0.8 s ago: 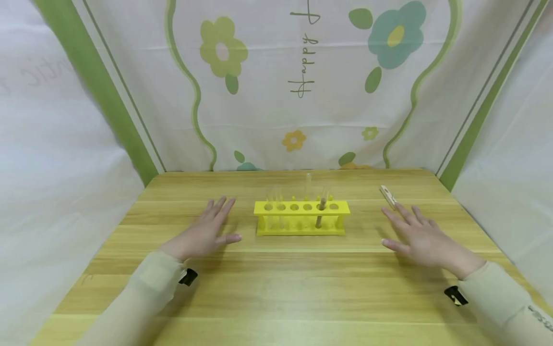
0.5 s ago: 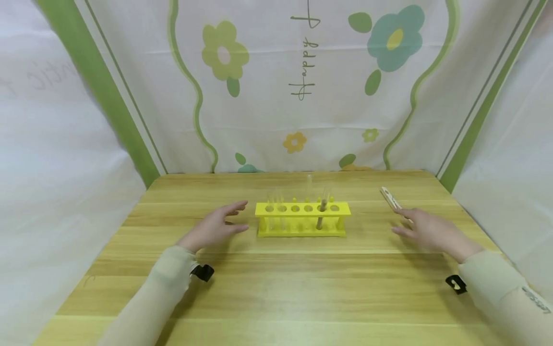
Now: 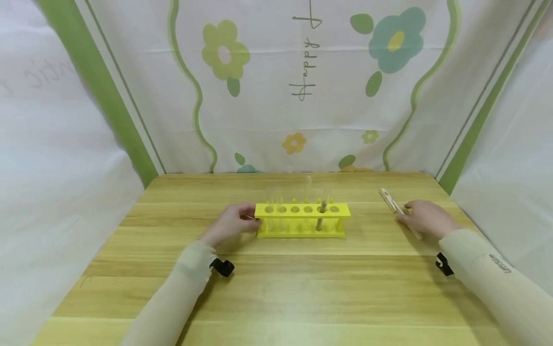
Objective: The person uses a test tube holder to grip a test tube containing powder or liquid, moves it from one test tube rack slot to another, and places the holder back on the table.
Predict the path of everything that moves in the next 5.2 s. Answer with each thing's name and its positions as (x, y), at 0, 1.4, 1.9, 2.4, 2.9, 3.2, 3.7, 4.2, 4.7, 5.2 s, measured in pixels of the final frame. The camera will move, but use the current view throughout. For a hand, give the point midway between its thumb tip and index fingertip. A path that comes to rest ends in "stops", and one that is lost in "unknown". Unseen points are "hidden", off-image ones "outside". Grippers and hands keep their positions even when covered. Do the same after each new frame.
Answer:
wooden test tube holder: (396, 207) (392, 191) (373, 178) (351, 190) (344, 188) (342, 186) (342, 191) (338, 203) (337, 207) (336, 207)
right hand: (404, 213) (399, 199) (382, 184) (361, 194) (355, 190) (353, 189) (354, 192) (350, 204) (348, 210) (345, 211)

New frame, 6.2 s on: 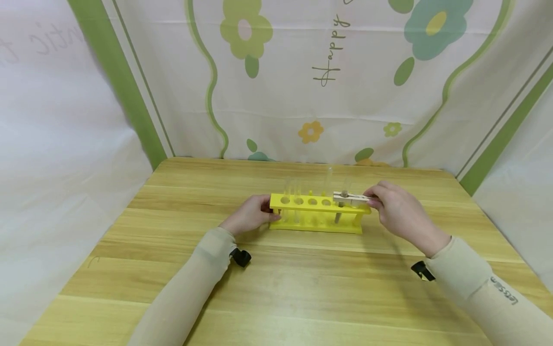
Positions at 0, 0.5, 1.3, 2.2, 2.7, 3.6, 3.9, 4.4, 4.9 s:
wooden test tube holder: (359, 198) (365, 185) (371, 158) (353, 163) (347, 169) (350, 175) (351, 178) (351, 182) (349, 185)
glass test tube with gray powder: (344, 195) (348, 181) (352, 159) (333, 164) (329, 168) (332, 175) (333, 177) (332, 180) (331, 184)
right hand: (369, 201) (375, 187) (384, 161) (365, 165) (359, 169) (361, 177) (361, 180) (360, 184) (358, 188)

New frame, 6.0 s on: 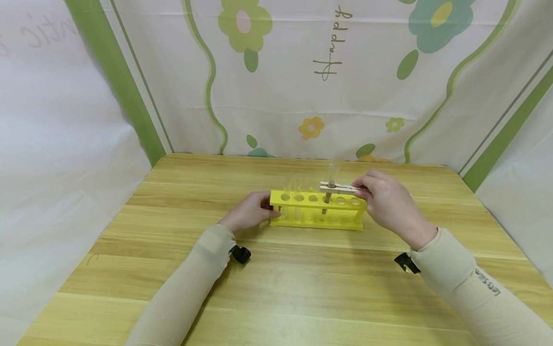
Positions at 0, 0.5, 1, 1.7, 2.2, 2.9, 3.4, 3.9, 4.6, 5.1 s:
wooden test tube holder: (347, 189) (345, 192) (344, 195) (342, 197) (344, 191) (353, 173) (366, 156) (381, 152) (405, 162) (412, 178)
right hand: (357, 192) (355, 195) (353, 197) (352, 199) (354, 192) (364, 173) (378, 159) (392, 156) (412, 169) (420, 185)

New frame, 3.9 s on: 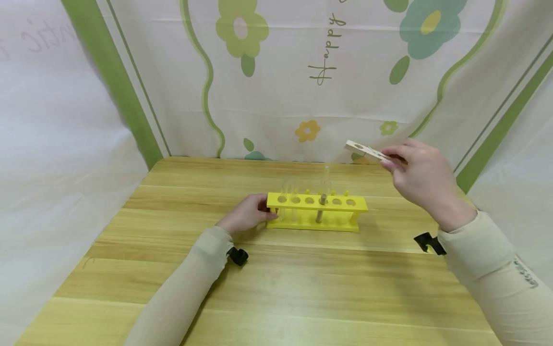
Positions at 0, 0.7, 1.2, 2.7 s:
wooden test tube holder: (375, 154) (398, 164) (406, 179) (414, 211)
right hand: (385, 158) (405, 171) (413, 186) (423, 227)

